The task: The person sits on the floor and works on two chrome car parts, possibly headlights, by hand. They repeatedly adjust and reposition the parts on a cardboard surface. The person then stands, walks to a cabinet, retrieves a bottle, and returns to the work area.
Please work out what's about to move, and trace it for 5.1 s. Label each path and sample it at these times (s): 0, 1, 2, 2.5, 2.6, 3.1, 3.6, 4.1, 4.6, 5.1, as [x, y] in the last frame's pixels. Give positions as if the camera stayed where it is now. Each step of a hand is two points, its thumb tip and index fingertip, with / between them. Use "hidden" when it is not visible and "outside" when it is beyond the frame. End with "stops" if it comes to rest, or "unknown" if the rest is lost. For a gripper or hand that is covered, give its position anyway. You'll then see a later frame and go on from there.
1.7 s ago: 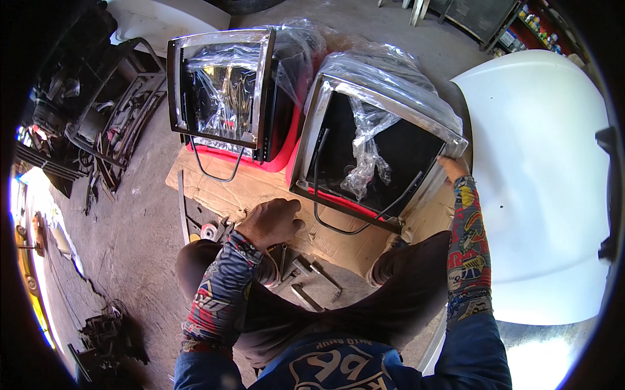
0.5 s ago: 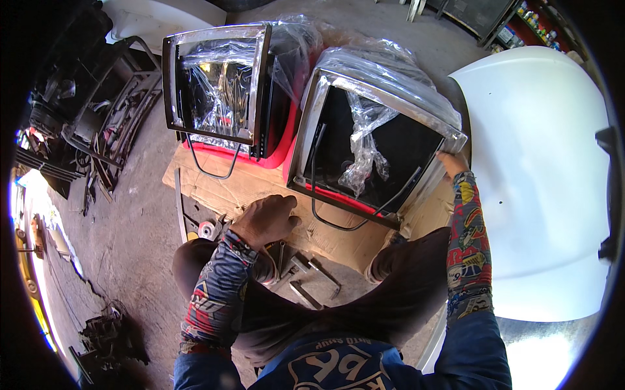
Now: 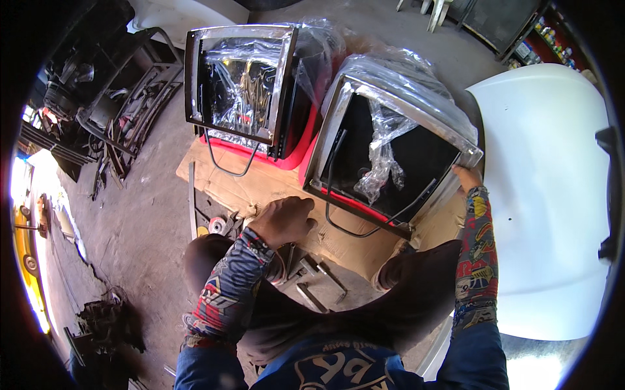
left hand: [310, 223]/[306, 209] outside [321, 243]/[317, 230] [318, 274]/[316, 265] [323, 278]/[319, 277] [283, 257]/[280, 256] [459, 175]/[448, 172] [437, 192]/[422, 191] [458, 54]/[459, 49] [464, 33]/[462, 35]
right hand: [452, 164]/[456, 167] [445, 163]/[446, 167] [444, 175]/[453, 172] [442, 185]/[463, 181] [438, 189]/[458, 188] [459, 363]/[458, 365] [557, 317]/[551, 317] [530, 341]/[524, 343] [559, 95]/[555, 96] [527, 88]/[524, 94]

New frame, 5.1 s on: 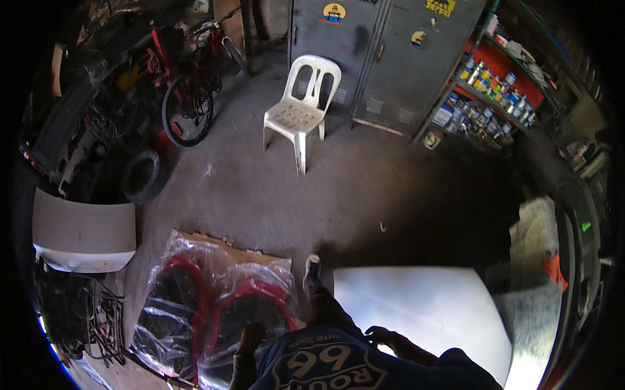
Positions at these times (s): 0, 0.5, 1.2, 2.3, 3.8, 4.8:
gray metal cabinet door with stickers: [412, 60] [412, 60] [412, 60] [425, 46] [489, 143] [460, 143]
left hand: [263, 335]/[263, 335] [261, 241]/[260, 243] [250, 145]/[250, 149] [302, 120]/[302, 126] [376, 83]/[375, 86] [392, 96]/[389, 97]
right hand: [361, 340]/[365, 333] [369, 191]/[370, 191] [355, 81]/[355, 86] [379, 56]/[381, 58] [456, 137]/[454, 140] [420, 168]/[417, 172]

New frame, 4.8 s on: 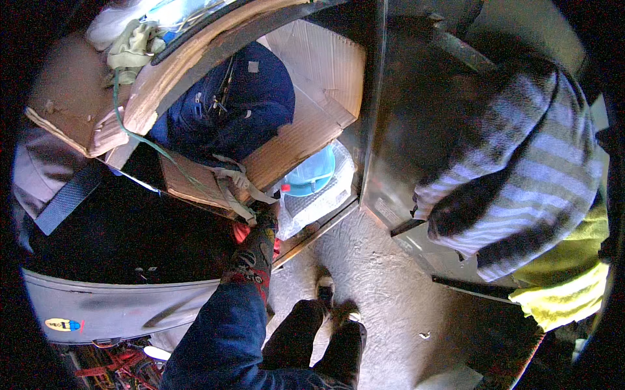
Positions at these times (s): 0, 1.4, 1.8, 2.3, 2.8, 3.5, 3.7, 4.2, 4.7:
gray metal cabinet door with stickers: [469, 175] [451, 153] hidden hidden hidden hidden hidden hidden hidden
left hand: [284, 195]/[281, 199] outside outside outside outside unknown
right hand: [457, 350]/[453, 347] [458, 315]/[462, 294] [221, 374]/[231, 364] outside outside unknown

